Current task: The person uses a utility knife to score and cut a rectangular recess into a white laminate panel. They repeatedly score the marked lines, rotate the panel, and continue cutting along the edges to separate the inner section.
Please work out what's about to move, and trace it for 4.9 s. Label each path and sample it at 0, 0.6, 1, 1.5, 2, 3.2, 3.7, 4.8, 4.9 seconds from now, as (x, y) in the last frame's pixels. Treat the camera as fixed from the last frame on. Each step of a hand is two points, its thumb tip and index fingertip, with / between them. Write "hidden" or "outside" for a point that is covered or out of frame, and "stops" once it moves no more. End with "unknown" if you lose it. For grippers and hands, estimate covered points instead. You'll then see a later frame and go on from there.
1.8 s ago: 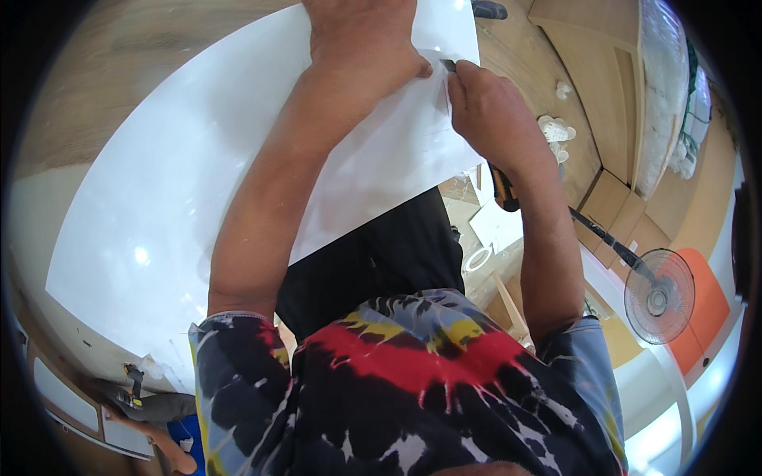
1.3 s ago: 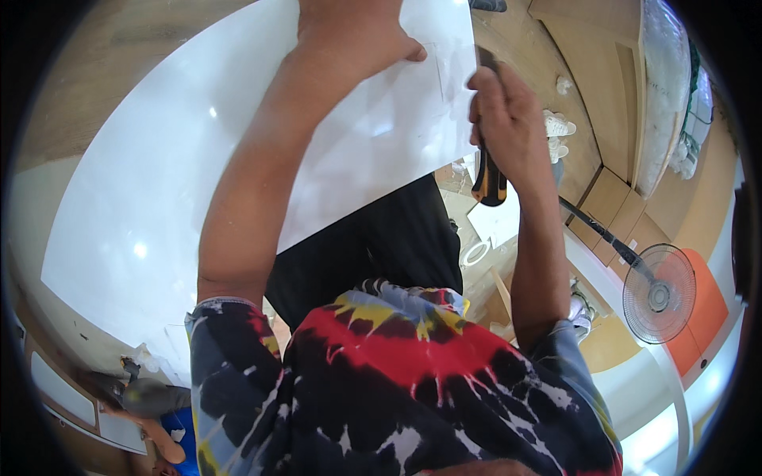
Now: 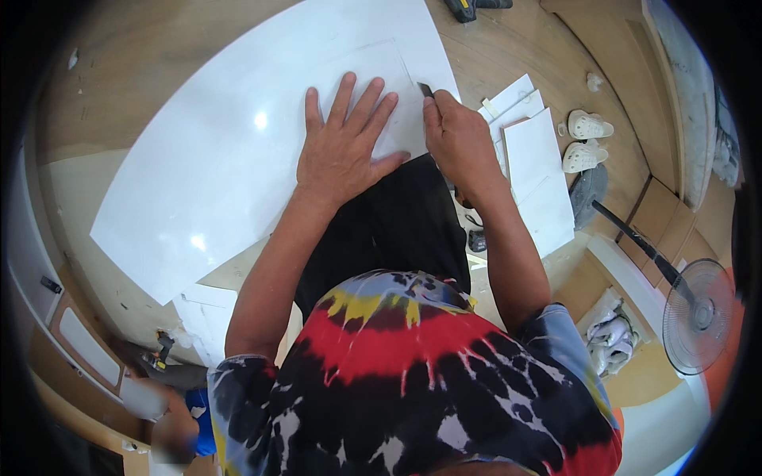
left hand: (401, 154)/(393, 99) (405, 148)/(397, 91) (407, 150)/(398, 91) (411, 146)/(401, 88) (404, 104)/(412, 71) (394, 102)/(411, 78) (399, 103)/(414, 79) (394, 106)/(414, 86) (395, 108)/(414, 87)

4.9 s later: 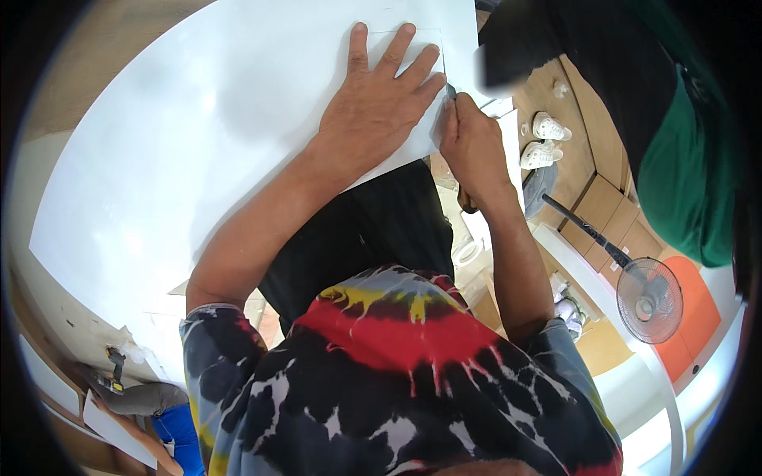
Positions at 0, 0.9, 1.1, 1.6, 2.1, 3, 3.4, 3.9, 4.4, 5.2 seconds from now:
black and yellow utility knife: (461, 150) (469, 151) (470, 151) (464, 149) (463, 151) (470, 159) (467, 162) (478, 117) (455, 104) (398, 202)
large white laminate panel: (232, 131) (232, 131) (232, 131) (232, 131) (232, 131) (232, 131) (232, 131) (236, 111) (218, 90) (186, 136)
left hand: (410, 95)/(432, 77) (413, 89)/(431, 72) (412, 89)/(431, 71) (409, 91)/(432, 77) (415, 93)/(433, 78) (412, 96)/(431, 78) (411, 101)/(429, 85) (337, 96)/(349, 66) (148, 216)/(163, 209) (105, 217)/(95, 270)
right hand: (448, 104)/(454, 116) (449, 105)/(456, 114) (448, 104)/(455, 112) (446, 98)/(452, 110) (448, 105)/(455, 118) (450, 111)/(456, 119) (445, 111)/(452, 119) (453, 100)/(472, 89) (423, 84)/(444, 57) (359, 190)/(365, 176)

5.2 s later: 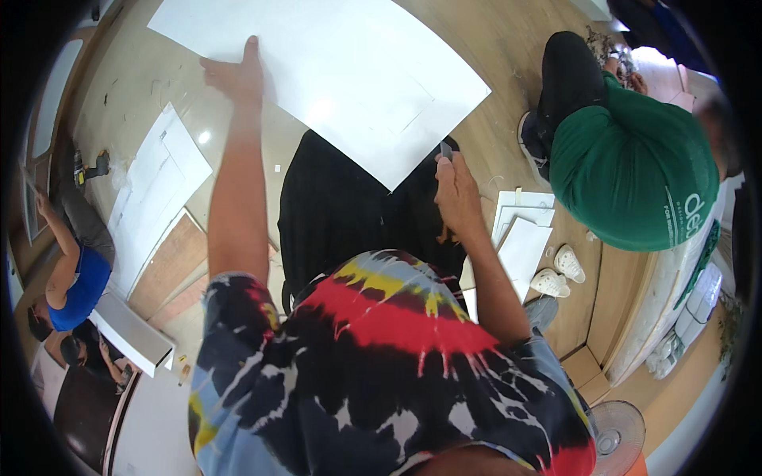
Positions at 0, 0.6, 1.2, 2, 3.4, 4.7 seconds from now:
black and yellow utility knife: (448, 193) (440, 165) (430, 161) (427, 152) (424, 145) (446, 132)
left hand: (253, 41)/(197, 63) (399, 111)/(365, 51) (398, 116)/(359, 47) (398, 120)/(361, 48) unknown
right hand: (431, 160)/(435, 163) (422, 149)/(432, 154) (413, 149)/(423, 153) (419, 150)/(427, 153) (424, 150)/(426, 149) (438, 129)/(450, 135)

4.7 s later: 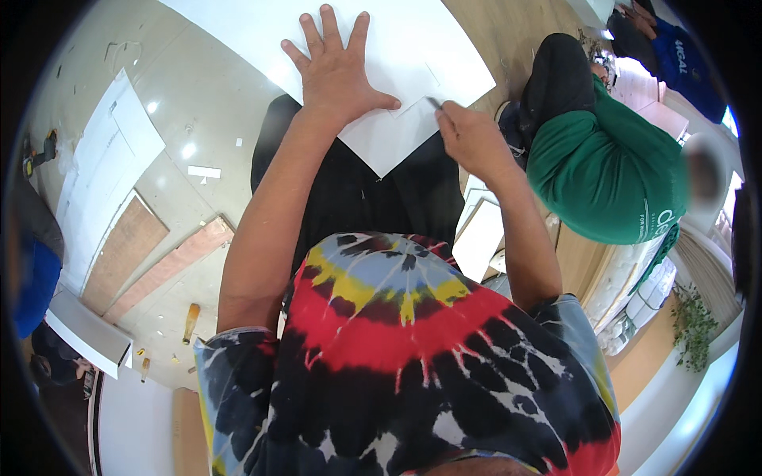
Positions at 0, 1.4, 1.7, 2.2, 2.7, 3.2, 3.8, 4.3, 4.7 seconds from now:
black and yellow utility knife: (448, 119) (457, 102) (456, 100) (455, 96) (457, 94) (460, 95) (466, 97) (474, 106) (466, 95)
right hand: (441, 115)/(450, 122) (450, 97)/(458, 104) (453, 100)/(458, 104) (454, 101)/(458, 105) (462, 105)/(463, 105) (464, 107)/(466, 109) (462, 101)/(468, 104) stops

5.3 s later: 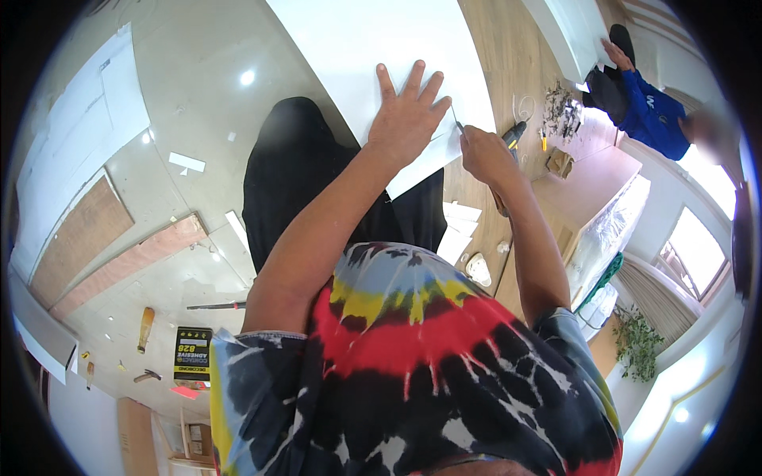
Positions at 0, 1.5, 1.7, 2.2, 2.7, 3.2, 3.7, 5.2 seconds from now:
black and yellow utility knife: (481, 169) (493, 141) (475, 124) (463, 121) (356, 170) (408, 10) (381, 62) (396, 239)
large white laminate panel: (381, 59) (375, 27) (366, 18) (352, 13) (302, 7) (293, 30) (295, 19) (326, 70)
left hand: (425, 113)/(443, 98) (343, 109)/(314, 83) (323, 113)/(288, 109) (315, 77)/(297, 81) (223, 48)/(207, 50) (255, 170)/(236, 168) (180, 129)/(150, 122) outside
right hand: (463, 139)/(467, 142) (478, 110)/(486, 106) (456, 97)/(467, 94) (439, 100)/(452, 106) (336, 134)/(349, 138) outside (389, 14)/(385, 28) (415, 206)/(408, 205)

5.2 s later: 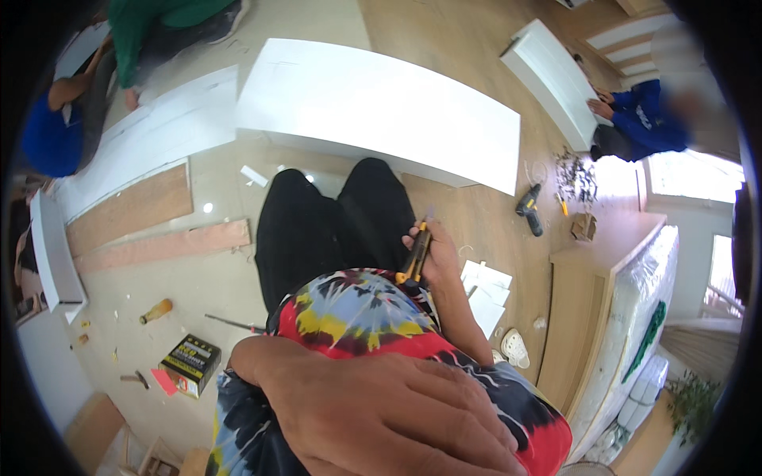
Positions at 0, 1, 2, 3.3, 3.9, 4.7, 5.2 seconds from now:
black and yellow utility knife: (418, 252) (423, 132) (349, 65) (323, 62) stops
left hand: outside (311, 105)/(297, 93) (313, 88)/(306, 77) (309, 83)/(302, 78) (311, 82)/(305, 76) stops
right hand: (434, 218)/(428, 219) (412, 113)/(406, 120) (339, 69)/(343, 70) (321, 64)/(329, 65) (325, 59)/(332, 60) stops

